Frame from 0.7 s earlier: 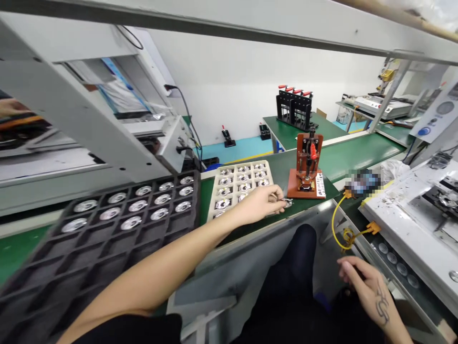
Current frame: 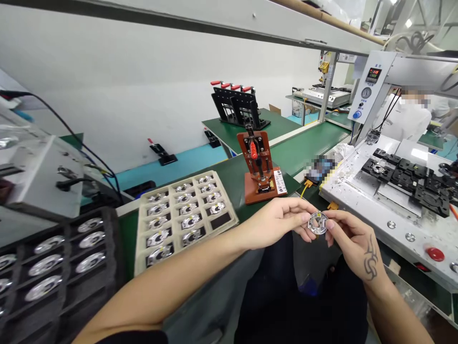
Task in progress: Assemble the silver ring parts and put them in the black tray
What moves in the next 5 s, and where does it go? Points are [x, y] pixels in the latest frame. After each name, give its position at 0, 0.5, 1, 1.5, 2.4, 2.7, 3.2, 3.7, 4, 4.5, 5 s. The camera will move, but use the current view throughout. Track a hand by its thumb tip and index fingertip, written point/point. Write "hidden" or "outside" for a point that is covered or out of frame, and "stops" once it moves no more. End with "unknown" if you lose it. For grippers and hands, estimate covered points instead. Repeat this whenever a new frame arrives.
silver ring part: [317, 224] [323, 221] [329, 221] [375, 219] [429, 188] [386, 168] [372, 169] [373, 169] [385, 152] stops
silver ring part: [379, 169] [379, 169] [379, 169] [379, 169] [377, 165] [380, 144] [359, 153] [344, 165] [341, 179] [349, 238] [355, 254]
left hand: [319, 217]/[321, 217] [324, 214]/[324, 216] [328, 221]/[326, 221] [350, 232]/[366, 228] [374, 174]/[376, 167] [382, 151]/[380, 143] [359, 162]/[361, 151] [344, 175]/[348, 161] [341, 194]/[340, 175] [348, 246]/[352, 232] [350, 264]/[359, 255]
right hand: [327, 222]/[320, 217] [327, 220]/[321, 216] [333, 223]/[329, 218] [358, 232]/[359, 211] [418, 192]/[424, 188] [381, 171]/[388, 168] [370, 169]/[375, 172] [372, 168]/[373, 169] [431, 175]/[420, 170] [421, 262]/[422, 263] [367, 249]/[365, 243]

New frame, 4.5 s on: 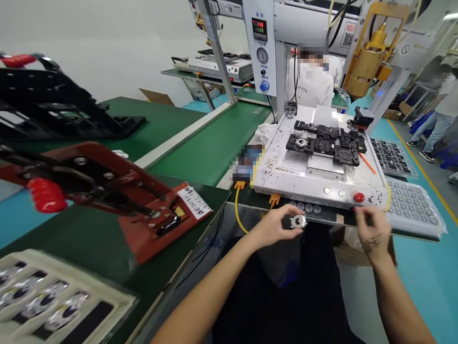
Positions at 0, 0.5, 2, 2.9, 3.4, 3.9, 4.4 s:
silver ring part: [298, 222] [310, 229] [302, 224] [281, 236] [281, 241] stops
small round silver disc: hidden [317, 214] [327, 221] [294, 236] [278, 241] stops
left hand: [300, 229]/[300, 214] [309, 240]/[313, 228] [307, 237]/[302, 219] [283, 237]/[292, 223] [285, 240]/[294, 224] [286, 241]/[295, 226] [289, 243]/[295, 226]
right hand: [353, 209]/[354, 209] [318, 218]/[316, 214] [327, 222]/[328, 222] [305, 230]/[311, 239] [294, 236]/[300, 242] stops

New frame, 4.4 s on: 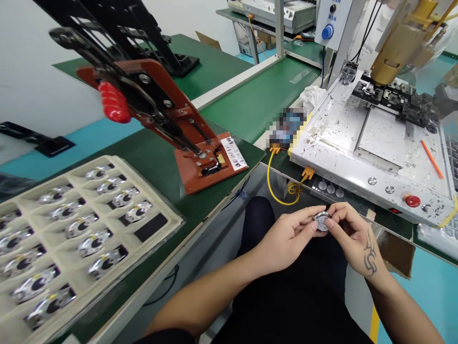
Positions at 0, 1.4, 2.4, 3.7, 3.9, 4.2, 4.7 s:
silver ring part: [322, 222] [283, 208] [242, 158] [206, 167] stops
silver ring part: hidden [203, 165] [203, 165] outside [9, 215] [44, 228] [98, 246]
small round silver disc: [323, 223] [264, 222] [218, 163] [148, 176] [148, 176] hidden hidden
red-handled toggle press lever: [114, 102] [114, 102] [114, 102] [114, 102] hidden outside [114, 97]
left hand: [322, 224]/[329, 209] [285, 211]/[284, 211] [41, 61]/[75, 76] [6, 227]/[21, 199] [24, 230]/[36, 199] [53, 248]/[63, 212] [108, 260]/[105, 226]
right hand: [327, 219]/[331, 228] [287, 220]/[270, 204] [239, 168]/[236, 155] outside/[147, 34] unknown

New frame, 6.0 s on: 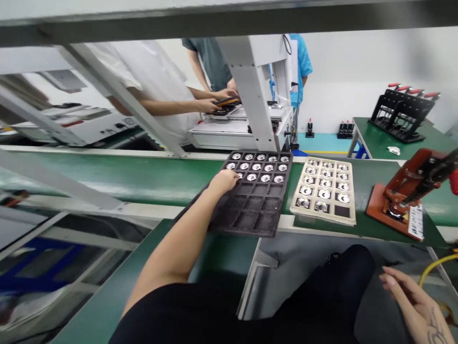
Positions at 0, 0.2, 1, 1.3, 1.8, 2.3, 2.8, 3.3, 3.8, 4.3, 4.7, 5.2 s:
silver ring part: [251, 180] [241, 177] [241, 177] hidden hidden hidden hidden hidden hidden hidden hidden hidden
silver ring part: [322, 206] [322, 206] [436, 259] outside hidden hidden outside outside outside stops
right hand: [387, 281]/[382, 270] [390, 284]/[385, 274] outside/[454, 278] outside unknown

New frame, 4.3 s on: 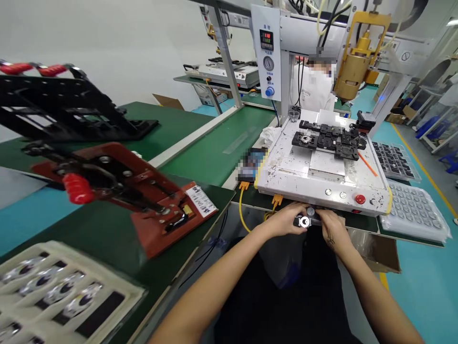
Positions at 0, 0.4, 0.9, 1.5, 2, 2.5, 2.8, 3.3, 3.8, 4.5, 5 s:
silver ring part: [304, 222] [304, 232] [308, 218] [294, 229] [288, 234] [288, 240] [287, 241] [288, 241] [289, 236] [280, 233] [269, 240]
small round silver disc: [311, 211] [311, 211] [312, 216] [313, 225] [302, 234] [282, 240] [280, 242] [281, 242] [283, 237] [272, 236] [259, 244]
left hand: [305, 233]/[308, 221] [304, 242]/[307, 230] [310, 226]/[309, 216] [301, 240]/[295, 223] [286, 234]/[292, 222] [283, 239]/[292, 225] [284, 240]/[293, 226] [288, 242]/[294, 227] [288, 244]/[291, 222] [281, 237]/[280, 233] [270, 238]/[271, 238]
right hand: [323, 219]/[312, 213] [312, 222]/[307, 219] [333, 228]/[330, 227] [316, 223]/[318, 224] [309, 230]/[314, 239] [294, 235]/[300, 243] [293, 236]/[299, 244] [294, 237]/[300, 244] [291, 237]/[290, 232] [280, 234]/[283, 233] [278, 248]/[261, 233]

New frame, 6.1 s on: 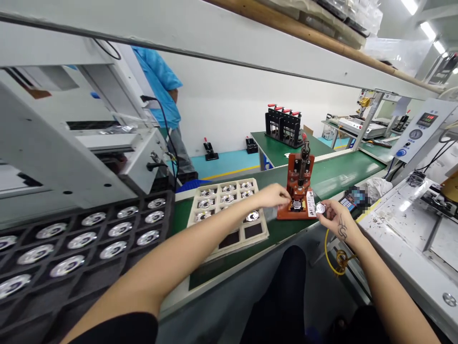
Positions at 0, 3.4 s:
silver ring part: [321, 208] [294, 208]
left hand: [291, 197]/[290, 196] [201, 250]/[194, 251]
right hand: [318, 214]/[319, 206] [347, 269]/[344, 253]

